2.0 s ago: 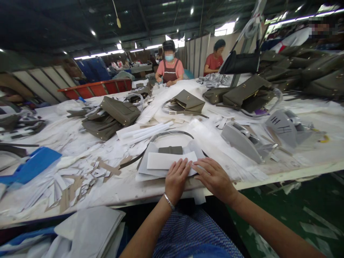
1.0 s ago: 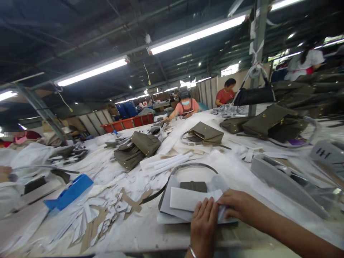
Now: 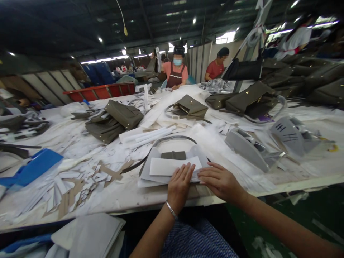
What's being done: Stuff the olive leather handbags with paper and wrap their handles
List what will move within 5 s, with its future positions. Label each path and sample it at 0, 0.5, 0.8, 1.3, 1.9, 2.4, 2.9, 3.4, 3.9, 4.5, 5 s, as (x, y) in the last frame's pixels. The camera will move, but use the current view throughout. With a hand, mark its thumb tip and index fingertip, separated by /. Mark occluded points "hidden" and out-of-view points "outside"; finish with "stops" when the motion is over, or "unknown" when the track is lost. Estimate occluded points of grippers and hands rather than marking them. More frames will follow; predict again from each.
translucent white wrapping strip: (198, 167) (197, 167) (198, 168) (198, 170) (197, 162) (197, 163) (198, 164) (203, 195) (203, 206) (195, 168) (195, 167)
left hand: (189, 178)/(194, 166) (189, 178)/(195, 167) (189, 178)/(195, 167) (189, 179)/(196, 168) (193, 179)/(196, 168) (200, 182)/(197, 167) (194, 178)/(197, 168) stops
right hand: (204, 182)/(198, 181) (200, 177)/(193, 166) (208, 176)/(195, 166) (208, 183)/(196, 171) (204, 178)/(198, 169) (203, 176)/(196, 170) (215, 192)/(211, 177) (209, 195)/(201, 192) (211, 208)/(199, 205) (196, 167)/(195, 168) (192, 166)/(193, 165)

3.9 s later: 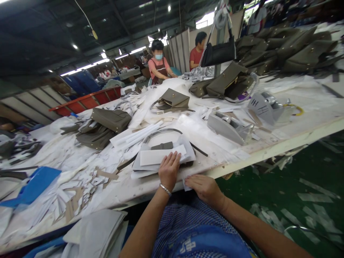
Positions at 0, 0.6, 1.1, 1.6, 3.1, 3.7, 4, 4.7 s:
translucent white wrapping strip: (188, 184) (180, 155) (181, 154) (180, 153) (180, 153) (177, 153) (178, 156) (180, 154)
piece of clear tape: hidden hidden hidden hidden (253, 138) (177, 156) stops
right hand: (193, 184)/(183, 184) (180, 153)/(179, 154) (178, 154)/(178, 153) (218, 122)/(217, 122) (255, 139)/(256, 140) (179, 156)/(180, 157) (180, 158)/(179, 157) (178, 155)/(178, 151)

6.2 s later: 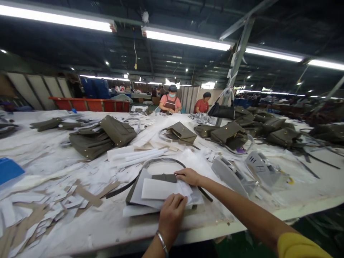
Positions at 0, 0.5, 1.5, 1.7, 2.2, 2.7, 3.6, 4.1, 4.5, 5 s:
olive handbag with white wrapping: (163, 189) (163, 188) (163, 175) (162, 172) (154, 168) (157, 167) (176, 193) (180, 193) stops
folded white paper pad: (165, 190) (166, 188) (167, 173) (165, 169) hidden hidden (178, 195) (184, 195) stops
translucent white wrapping strip: (183, 188) (184, 188) (180, 166) (178, 161) (171, 150) (172, 149) (198, 185) (199, 187) (201, 189) (202, 192)
translucent white wrapping strip: hidden hidden hidden hidden hidden hidden (173, 244) (160, 170) (161, 184) (167, 201)
left hand: (184, 203)/(188, 197) (164, 208)/(174, 194) (156, 202)/(156, 184) (150, 199)/(151, 182) (146, 191)/(140, 175) (148, 188)/(143, 173) (172, 217)/(181, 206) (173, 218)/(181, 208) (171, 215)/(177, 203) (170, 218)/(172, 208)
right hand: (177, 178)/(173, 174) (188, 206)/(180, 192) (175, 197)/(173, 185) (183, 193)/(179, 184) (192, 185)/(190, 187) (161, 193)/(163, 179) (163, 170)/(166, 169) (158, 164)/(160, 167) (160, 181)/(159, 180) (173, 206)/(163, 203)

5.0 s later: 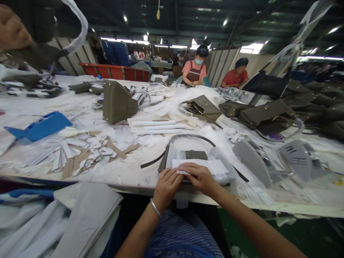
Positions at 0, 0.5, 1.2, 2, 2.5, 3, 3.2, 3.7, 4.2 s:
translucent white wrapping strip: (181, 168) (180, 171) (180, 174) (183, 178) (184, 181) (184, 176) (183, 174) (181, 200) (184, 205)
right hand: (186, 173)/(178, 168) (188, 186)/(177, 180) (179, 153)/(180, 157) (183, 171)/(177, 165) (184, 193)/(183, 168) (187, 188)/(184, 169) (191, 199)/(189, 183) (185, 200)/(178, 198) (193, 210)/(183, 209)

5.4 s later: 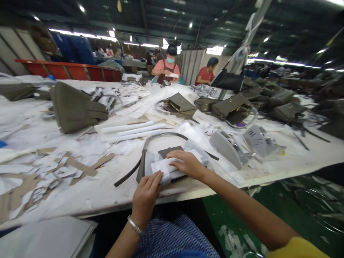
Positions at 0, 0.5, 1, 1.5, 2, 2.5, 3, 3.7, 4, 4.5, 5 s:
piece of clear tape: hidden hidden (253, 155) (256, 165) (265, 166) (172, 170) (161, 171) (160, 167) (159, 164) (159, 163) hidden
right hand: (173, 161)/(170, 157) (237, 139)/(238, 147) (262, 142)/(257, 150) (260, 163)/(259, 167) (271, 168)/(269, 168) (179, 174)/(184, 171) (162, 169)/(163, 168) (158, 166)/(160, 158) (156, 161)/(157, 154) (155, 160)/(152, 152) (152, 157)/(154, 157)

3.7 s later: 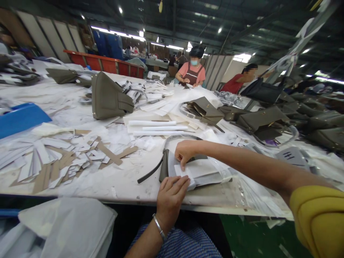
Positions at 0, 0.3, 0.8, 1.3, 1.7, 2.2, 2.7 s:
olive handbag with white wrapping: (195, 168) (195, 168) (195, 168) (195, 168) (194, 168) (196, 166) (201, 158)
translucent white wrapping strip: hidden hidden hidden hidden (218, 168) (219, 162) (226, 155)
translucent white wrapping strip: (184, 176) (182, 174) (184, 172) (183, 174) (185, 175) (181, 171) (182, 164)
left hand: (186, 187)/(191, 180) (186, 187)/(191, 179) (186, 188)/(192, 180) (184, 188)/(191, 181) (181, 190)/(189, 180) (167, 159)/(162, 151) (165, 164)/(162, 152)
right hand: (182, 170)/(183, 162) (179, 165)/(179, 156) (180, 163)/(175, 154) (175, 159)/(175, 159) (195, 148)/(193, 144) (222, 153)/(223, 147) unknown

